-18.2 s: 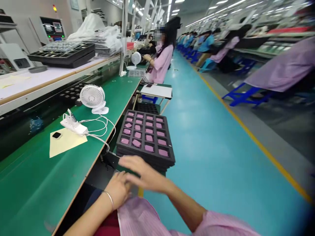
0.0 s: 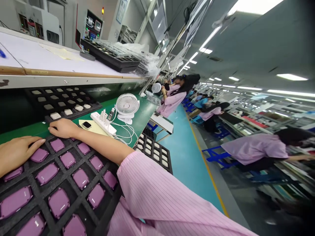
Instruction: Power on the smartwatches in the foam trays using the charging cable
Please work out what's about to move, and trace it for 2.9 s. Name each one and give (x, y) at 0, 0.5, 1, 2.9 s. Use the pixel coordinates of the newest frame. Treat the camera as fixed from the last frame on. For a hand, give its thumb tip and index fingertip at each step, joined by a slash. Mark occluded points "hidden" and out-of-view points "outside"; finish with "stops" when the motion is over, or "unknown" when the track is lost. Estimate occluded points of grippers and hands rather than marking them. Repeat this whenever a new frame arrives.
black foam tray of purple smartwatches: (59, 187) (59, 187) (87, 160) (64, 192)
white charging cable: (123, 136) (123, 136) (126, 130) (92, 101)
white charging cable: (125, 128) (125, 128) (125, 128) (132, 129)
right hand: (47, 128)/(52, 132) (51, 134)/(56, 133) (116, 137)/(116, 134) (136, 116)/(139, 112)

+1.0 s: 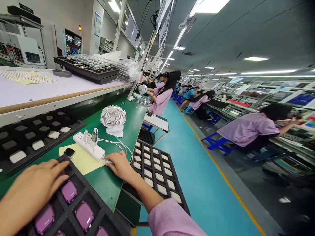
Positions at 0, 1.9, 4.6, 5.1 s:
black foam tray of purple smartwatches: (64, 213) outside stops
white charging cable: (114, 152) (56, 138) hidden outside
white charging cable: (118, 144) (123, 146) (117, 156) (65, 158)
left hand: (69, 179)/(72, 170) (65, 148)/(58, 146) unknown
right hand: (104, 163)/(103, 158) (122, 133)/(125, 127) (86, 172)/(77, 169) (54, 166)/(54, 166)

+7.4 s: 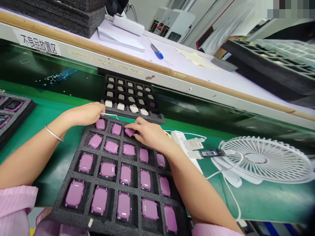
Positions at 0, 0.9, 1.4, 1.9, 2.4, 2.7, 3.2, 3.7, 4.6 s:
white charging cable: (111, 116) (124, 116) (121, 112) (119, 114) (122, 113) (123, 113) (123, 113) (122, 113) (133, 125)
white charging cable: (167, 133) (162, 142) (163, 143) (162, 131) stops
left hand: (98, 115)/(102, 118) (102, 125)/(102, 119) (108, 116)/(102, 117) (105, 116)/(101, 118) (107, 117)/(102, 120) (109, 117)/(101, 119) (110, 117)/(101, 120) (110, 117)/(101, 119) (120, 125)/(118, 125)
right hand: (133, 134)/(126, 130) (166, 145)/(158, 139) (167, 145)/(160, 140) (167, 137)/(161, 138) (166, 139)/(161, 139) (167, 140)/(162, 140) (167, 140)/(163, 141) (166, 139)/(160, 141) (156, 137)/(150, 136)

